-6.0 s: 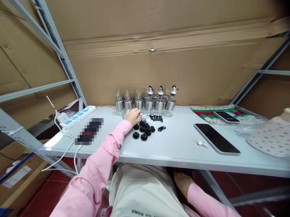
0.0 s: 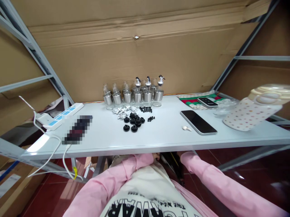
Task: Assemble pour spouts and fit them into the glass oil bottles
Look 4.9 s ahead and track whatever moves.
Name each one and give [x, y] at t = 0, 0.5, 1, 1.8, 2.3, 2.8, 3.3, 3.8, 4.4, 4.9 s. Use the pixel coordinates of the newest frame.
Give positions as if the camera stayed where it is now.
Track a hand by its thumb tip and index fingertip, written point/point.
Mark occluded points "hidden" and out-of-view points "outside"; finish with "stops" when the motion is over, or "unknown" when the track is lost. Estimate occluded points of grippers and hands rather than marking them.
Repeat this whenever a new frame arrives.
white earbud case: hidden hidden hidden [157, 135] [162, 138] [157, 134] [156, 135] [154, 137] [157, 136] [159, 137]
white earbud: [186, 128] [186, 128] [186, 128] [186, 128] [186, 128] [174, 130] [163, 131] [156, 135] hidden hidden
left hand: [165, 157]/[167, 158] [181, 179]/[184, 178] [141, 113]/[146, 112] [156, 133]/[149, 129] [158, 145]/[157, 134] [158, 144]/[157, 129] [156, 141]/[158, 129] [156, 141]/[159, 127] [156, 143]/[156, 125] [159, 144]/[159, 131]

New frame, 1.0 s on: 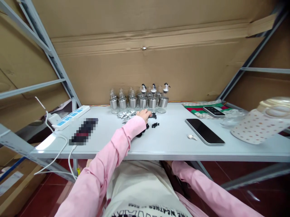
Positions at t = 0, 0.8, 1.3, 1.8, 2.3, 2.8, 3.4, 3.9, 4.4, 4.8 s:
white earbud case: hidden [161, 141] [167, 144] [162, 140] [161, 141] [159, 143] [162, 142] [164, 143] [196, 138] [223, 134]
white earbud: [192, 137] [192, 137] [192, 137] [179, 137] [167, 137] [160, 141] hidden hidden hidden hidden
left hand: [145, 118]/[150, 117] [160, 139]/[153, 135] [163, 152]/[162, 141] [162, 150]/[162, 135] [161, 148]/[163, 135] [160, 148]/[163, 133] [160, 149]/[160, 131] [163, 150]/[163, 137] [157, 142]/[161, 140] [138, 110]/[144, 108]
right hand: [161, 166]/[165, 165] [158, 148]/[155, 132] [165, 149]/[164, 149] [188, 135]/[185, 131] [173, 138]/[171, 137] [166, 141]/[160, 140] [160, 149]/[160, 135] [167, 144]/[166, 139] unknown

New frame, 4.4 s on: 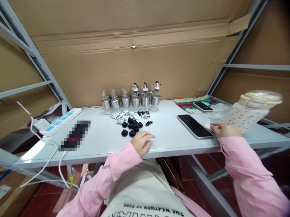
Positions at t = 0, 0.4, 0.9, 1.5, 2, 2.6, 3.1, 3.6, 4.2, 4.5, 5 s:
white earbud case: [187, 134] [210, 128] stops
silver pour spout: [145, 116] [145, 116] [143, 117] [139, 114] [135, 113] [139, 110] [140, 109] [140, 109] [141, 111] [139, 112] [145, 106]
small black spout tip: hidden hidden hidden hidden hidden [149, 115] [143, 106] [143, 107] [143, 109] hidden hidden
left hand: [150, 141]/[154, 138] [130, 110]/[136, 107] [128, 114]/[133, 111] [139, 117]/[140, 111] [135, 118]/[139, 112] [136, 117]/[141, 113] [135, 116]/[140, 112] [136, 117]/[141, 112] [136, 118]/[142, 114] [136, 118]/[141, 110] [136, 127]/[137, 124]

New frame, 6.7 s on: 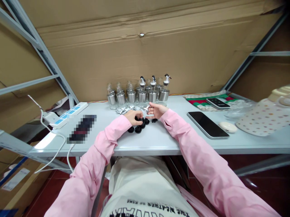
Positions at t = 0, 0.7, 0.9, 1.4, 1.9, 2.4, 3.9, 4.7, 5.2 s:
silver pour spout: [147, 109] [148, 104] [146, 105] [146, 109] [146, 109] [145, 108] [140, 110] [140, 114] [139, 112]
round black cap: [137, 118] [142, 109] [142, 108] [144, 112] [145, 112] [144, 112] [139, 106] [139, 111] [139, 106]
left hand: [141, 123]/[140, 120] [142, 113]/[139, 108] [143, 113]/[138, 109] [145, 117]/[146, 107] [147, 119]/[146, 109] [148, 119]/[144, 110] [138, 109]/[137, 109] [138, 113]/[134, 112] [141, 109]/[138, 107]
right hand: [148, 103]/[148, 107] [151, 98]/[151, 103] [150, 100]/[149, 103] [147, 104]/[147, 106] [146, 107]/[147, 106] [146, 107]/[146, 107] [140, 110]/[141, 106] [139, 114]/[141, 109] [140, 110]/[143, 105]

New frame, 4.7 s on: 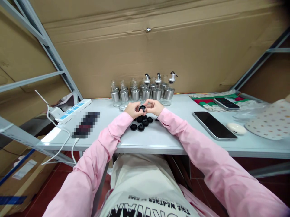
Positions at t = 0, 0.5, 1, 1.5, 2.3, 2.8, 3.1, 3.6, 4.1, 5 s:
silver pour spout: [143, 112] [142, 110] [142, 109] [141, 106] [141, 106] [143, 109] stops
black spout lever: hidden hidden hidden [160, 108] [150, 102] [148, 103] [149, 103] [146, 104] stops
left hand: [142, 111]/[138, 110] [144, 107]/[142, 105] [145, 108]/[143, 104] [138, 109]/[141, 107] [139, 111]/[143, 100] [139, 112]/[146, 104] [140, 112]/[145, 100] [140, 113]/[146, 100] [141, 112]/[146, 100] [142, 114]/[144, 102]
right hand: [143, 112]/[145, 107] [144, 108]/[147, 103] [148, 106]/[145, 104] [161, 106]/[162, 107] [154, 103]/[153, 102] [149, 103]/[150, 100] [148, 101]/[150, 99] [146, 103]/[147, 103] [146, 105]/[146, 102] [145, 106]/[143, 107]

